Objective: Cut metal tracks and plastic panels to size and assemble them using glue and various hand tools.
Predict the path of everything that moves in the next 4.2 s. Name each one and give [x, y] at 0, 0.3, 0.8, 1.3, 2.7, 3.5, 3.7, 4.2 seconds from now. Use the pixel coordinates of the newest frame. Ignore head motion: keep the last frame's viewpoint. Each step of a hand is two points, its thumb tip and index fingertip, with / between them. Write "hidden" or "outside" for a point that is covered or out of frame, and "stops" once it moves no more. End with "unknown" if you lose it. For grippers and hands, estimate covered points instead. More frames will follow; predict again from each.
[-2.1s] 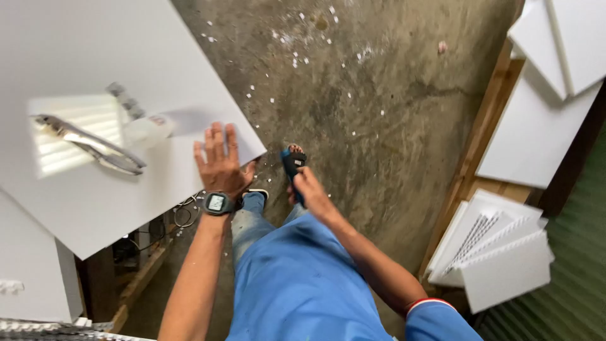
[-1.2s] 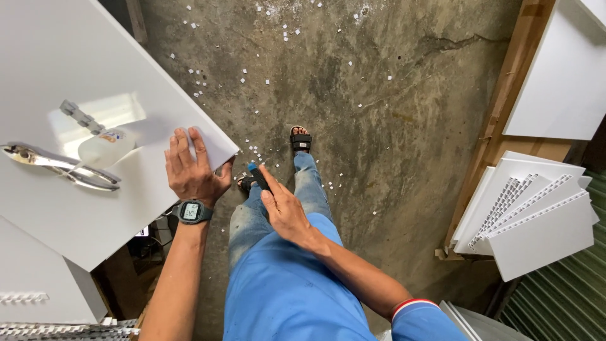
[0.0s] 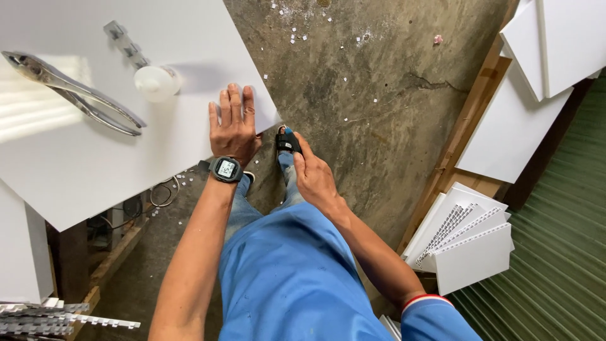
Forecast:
blue and black utility knife: [293, 143] [294, 146] [290, 143] [320, 140] [287, 149] [278, 144] [279, 145] [306, 142]
left hand: [244, 126]/[246, 85] [242, 125]/[245, 88] [261, 122]/[243, 89] [269, 128]/[270, 93] [227, 132]/[229, 91] [236, 126]/[219, 93] [231, 126]/[220, 95] [251, 141]/[253, 95]
right hand: [297, 154]/[299, 130] [300, 159]/[299, 137] [296, 158]/[296, 135] [321, 151]/[325, 137] [292, 161]/[290, 140] [284, 160]/[285, 136] [283, 161]/[285, 136] [307, 152]/[313, 135]

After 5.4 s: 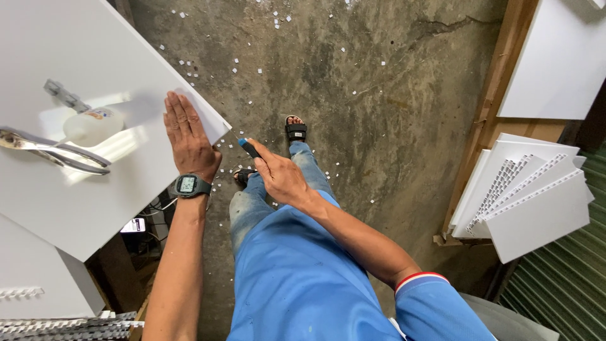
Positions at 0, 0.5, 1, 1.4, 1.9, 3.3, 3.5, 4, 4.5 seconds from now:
blue and black utility knife: [250, 149] [253, 147] [250, 142] [249, 141] [251, 143] [299, 139] [275, 163] [267, 127] [273, 78]
left hand: [200, 140]/[181, 97] [201, 138]/[176, 99] [199, 142]/[178, 96] [206, 135]/[177, 98] [201, 138]/[177, 98] [221, 138]/[234, 126] [223, 137]/[227, 104] [194, 140]/[185, 92] [207, 88]/[204, 41]
right hand: [257, 159]/[251, 137] [257, 161]/[253, 139] [253, 158]/[248, 134] [252, 158]/[247, 133] [250, 156]/[246, 130] [308, 140]/[302, 136] [284, 145]/[277, 155] [283, 132]/[281, 107] [296, 78]/[287, 61]

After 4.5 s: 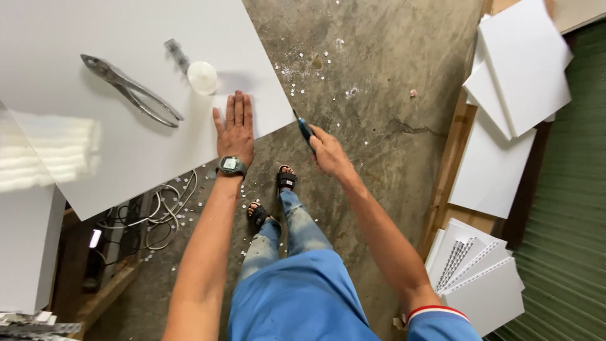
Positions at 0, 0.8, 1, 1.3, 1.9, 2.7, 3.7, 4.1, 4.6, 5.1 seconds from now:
blue and black utility knife: [306, 133] [314, 128] [324, 147] [337, 131] [194, 91] [227, 156] stops
silver slip-joint pliers: [131, 90] [131, 90] [131, 90] [131, 90] [131, 90] [131, 90] [131, 90] [131, 90] [178, 95] [99, 213]
short white ribbed plastic strip: [7, 282] [7, 282] [7, 282] [7, 282] [7, 282] [7, 282] outside outside outside outside
left hand: [234, 130]/[246, 96] [241, 127]/[251, 89] [263, 140]/[254, 92] [223, 169]/[207, 131] [241, 293]/[229, 294] [39, 321]/[25, 320] outside outside outside outside
right hand: [312, 137]/[306, 125] [315, 135]/[313, 119] [322, 149]/[321, 136] [329, 137]/[336, 121] [223, 98]/[227, 64] [165, 192]/[148, 164] [143, 204]/[129, 171] [165, 143]/[164, 113] [181, 130]/[181, 110] [149, 239]/[141, 237]

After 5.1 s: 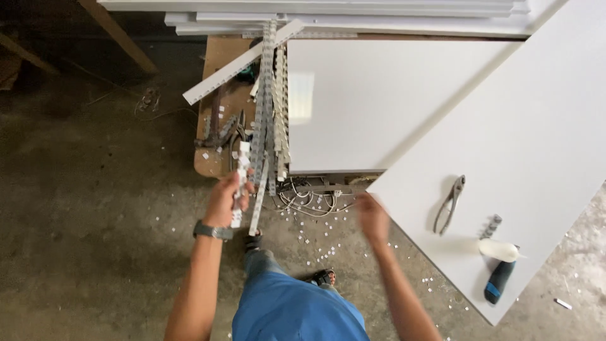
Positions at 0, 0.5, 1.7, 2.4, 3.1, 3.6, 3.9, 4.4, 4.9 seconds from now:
dark metal tin snips: [236, 135] [236, 135] [236, 135] [239, 140] [247, 201] [272, 241] [278, 250] [278, 255] [274, 262]
short white ribbed plastic strip: [241, 185] [198, 165] [134, 168] [160, 136] [234, 145] [270, 172] [275, 179] [267, 180] [262, 178]
left hand: [238, 175]/[252, 177] [187, 174]/[195, 165] [130, 155]/[143, 152] [158, 120]/[173, 115] [230, 145]/[245, 139] [266, 177]/[280, 172] [272, 182]/[284, 179] [262, 186]/[280, 180] [258, 182]/[273, 177]
right hand: [361, 203]/[359, 197] [198, 164]/[200, 166] [232, 172]/[248, 153] [255, 151]/[253, 154] [237, 243]/[232, 226] [255, 280]/[262, 236] [263, 288]/[284, 231] [270, 287]/[286, 229] [267, 291]/[281, 228]

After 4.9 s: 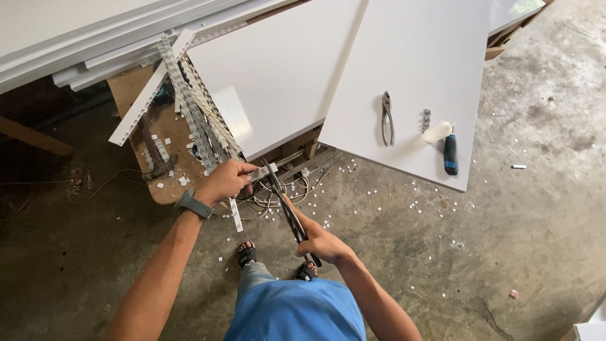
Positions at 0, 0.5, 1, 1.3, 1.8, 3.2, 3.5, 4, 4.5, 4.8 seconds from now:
silver slip-joint pliers: [387, 118] [387, 118] [387, 118] [387, 118] [387, 118] [387, 118] [387, 118] [387, 118] [397, 129] [393, 150]
dark metal tin snips: [289, 208] [287, 205] [286, 205] [284, 208] [284, 207] [256, 120] [257, 126] stops
short white ribbed plastic strip: [252, 176] [254, 177] [252, 177] [252, 181] [251, 182] [213, 175] [248, 178] [310, 189] [318, 176] [318, 168]
left hand: [249, 178]/[260, 170] [250, 179]/[261, 173] [246, 179]/[257, 175] [248, 182]/[256, 184] [247, 184]/[254, 182] [216, 163]/[227, 157] [250, 165]/[260, 160] [308, 180]/[316, 178] [318, 184]/[320, 182] [314, 168]/[318, 168]
right hand: [302, 251]/[285, 196] [303, 247]/[286, 198] [296, 245]/[288, 197] [296, 246]/[287, 199] [293, 244]/[285, 200] [252, 141]/[273, 125] [310, 184]/[309, 182] [385, 155]/[407, 140] [380, 159]/[394, 153] [390, 175]/[380, 175]

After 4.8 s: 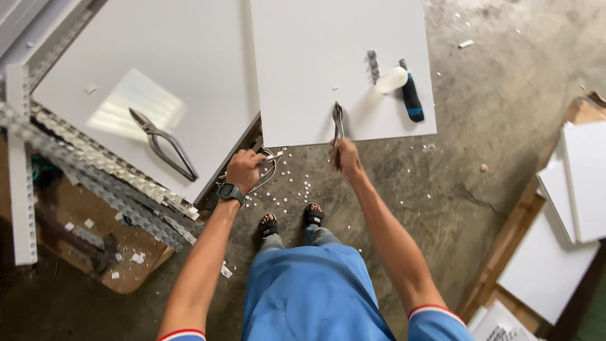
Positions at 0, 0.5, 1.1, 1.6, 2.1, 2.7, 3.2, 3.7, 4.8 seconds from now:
silver slip-joint pliers: [338, 133] [340, 210] [328, 228] [317, 223] [277, 223] [240, 267] [223, 277] [222, 306] outside
short white ribbed plastic strip: [261, 158] [266, 153] [266, 150] [264, 155] [242, 172] [214, 211] [201, 216] [190, 235] [172, 307]
left hand: [257, 160]/[261, 158] [258, 151]/[261, 151] [260, 150]/[259, 148] [256, 156]/[255, 154] [240, 177]/[238, 170] [213, 218]/[215, 189] [193, 217]/[206, 203] [182, 243]/[191, 224] [160, 315]/[184, 295]
right hand: [340, 141]/[330, 142] [338, 225]/[335, 218] [326, 243]/[323, 234] [324, 249]/[314, 226] [300, 247]/[285, 219] [286, 267]/[246, 244] [279, 271]/[235, 252] [283, 282]/[231, 270] outside

